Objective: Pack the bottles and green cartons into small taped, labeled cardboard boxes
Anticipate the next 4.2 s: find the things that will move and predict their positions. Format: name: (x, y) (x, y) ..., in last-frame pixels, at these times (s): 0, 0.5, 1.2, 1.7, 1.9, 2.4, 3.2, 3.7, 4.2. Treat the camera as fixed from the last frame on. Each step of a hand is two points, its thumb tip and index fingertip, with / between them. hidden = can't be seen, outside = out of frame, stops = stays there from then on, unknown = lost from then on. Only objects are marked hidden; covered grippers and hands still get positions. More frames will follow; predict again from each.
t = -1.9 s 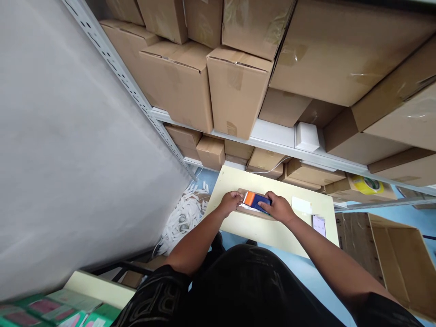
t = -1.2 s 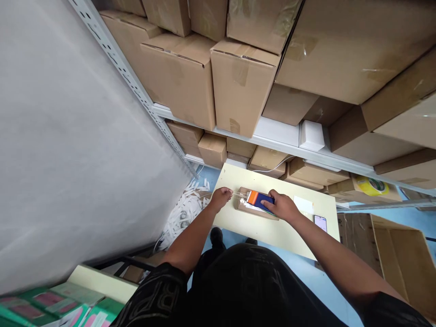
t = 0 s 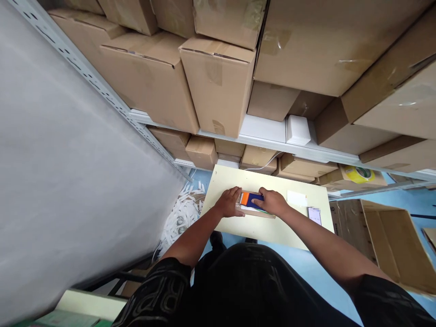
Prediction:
blue and orange tape dispenser: (253, 200) (282, 203) (290, 208) (292, 221) (286, 210) (286, 210) (286, 212) (284, 211) (284, 215)
left hand: (243, 217)/(242, 189) (241, 216)/(241, 188) (241, 214)/(241, 188) (241, 215)/(242, 187) (242, 216)/(242, 187) (228, 211)/(227, 197) (233, 215)/(231, 201) (229, 213)/(229, 201) (267, 207)/(267, 203)
right hand: (253, 200)/(259, 197) (283, 203)/(289, 202) (280, 204)/(288, 203) (288, 210)/(293, 215) (289, 211)/(291, 211) (277, 222)/(279, 210) unknown

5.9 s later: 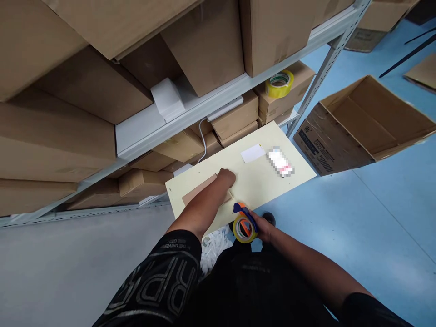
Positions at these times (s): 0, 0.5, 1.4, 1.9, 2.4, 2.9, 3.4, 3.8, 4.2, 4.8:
small flat cardboard box: (204, 193) (204, 200) (213, 201) (215, 198) (219, 198) (216, 194) (217, 191) (218, 189) stops
blue and orange tape dispenser: (245, 223) (240, 227) (240, 212) (245, 223) (248, 205) (244, 188) (250, 201) (244, 213) (245, 210) (245, 185)
left hand: (226, 188)/(231, 183) (204, 194)/(213, 185) (208, 232)/(206, 201) (224, 220)/(208, 198) (229, 219)/(218, 203) (224, 209)/(211, 189) unknown
right hand: (248, 209)/(241, 218) (243, 212)/(237, 221) (246, 200)/(237, 208) (249, 209)/(240, 218) (254, 194)/(245, 202) (246, 177)/(242, 185) (254, 191)/(247, 200) (251, 203)/(241, 209) (252, 199)/(242, 205) (250, 175)/(244, 183)

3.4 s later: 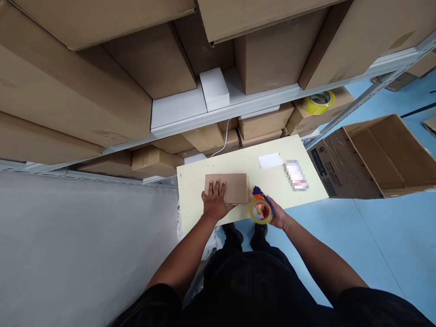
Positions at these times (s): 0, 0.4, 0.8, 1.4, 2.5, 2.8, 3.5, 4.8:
blue and orange tape dispenser: (261, 206) (252, 216) (254, 213) (258, 189) (257, 186) (258, 187) (258, 186) (255, 210)
right hand: (265, 197)/(256, 204) (259, 208)/(247, 211) (261, 205)/(249, 208) (264, 181)/(256, 187) (264, 178)/(256, 185) (263, 178)/(256, 184) (264, 177)/(256, 183) (261, 201)/(251, 205)

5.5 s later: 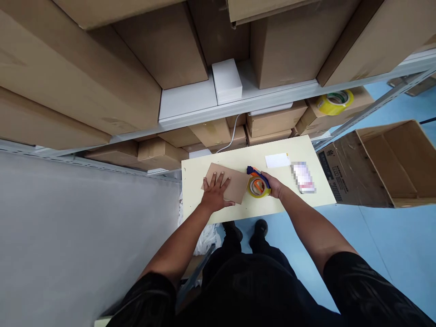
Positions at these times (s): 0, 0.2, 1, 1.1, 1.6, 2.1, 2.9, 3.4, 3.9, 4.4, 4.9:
blue and orange tape dispenser: (258, 183) (258, 183) (264, 190) (267, 190) (258, 215) (259, 181) (258, 173) (262, 222) (257, 205) (252, 189) (252, 179)
left hand: (233, 203)/(229, 178) (229, 202)/(228, 178) (230, 207)/(229, 181) (231, 207)/(229, 181) (239, 203)/(230, 181) (225, 212)/(229, 190) (230, 208)/(228, 183) (235, 203)/(227, 180) (240, 202)/(227, 184) (229, 204)/(227, 187) (228, 194)/(217, 177)
right hand: (260, 172)/(255, 178) (260, 171)/(255, 178) (269, 181)/(263, 186) (270, 181)/(266, 186) (267, 207)/(258, 209) (263, 173)/(257, 177) (259, 162)/(258, 167) (268, 210)/(260, 215) unknown

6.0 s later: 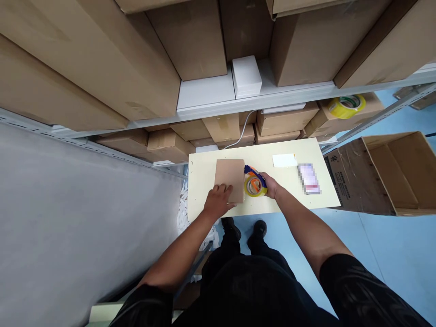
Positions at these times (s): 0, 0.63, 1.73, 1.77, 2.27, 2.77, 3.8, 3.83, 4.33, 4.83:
blue and orange tape dispenser: (255, 183) (261, 213) (261, 222) (263, 221) (279, 191) stops
right hand: (258, 174)/(253, 178) (266, 203)/(258, 208) (262, 213)/(260, 222) (266, 212)/(263, 220) (274, 195)/(278, 196) (266, 213)/(267, 203) (243, 187)/(244, 189) (244, 185)/(245, 187) unknown

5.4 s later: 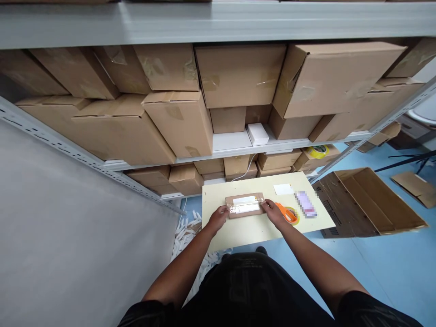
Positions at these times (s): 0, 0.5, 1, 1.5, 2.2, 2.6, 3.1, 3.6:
left hand: (229, 209)/(229, 208) (238, 200)/(241, 199) (274, 193)/(274, 193) (280, 190)/(282, 191) (280, 191)/(281, 192) (285, 181)/(288, 184) stops
right hand: (262, 202)/(263, 201) (275, 211)/(273, 214) unknown

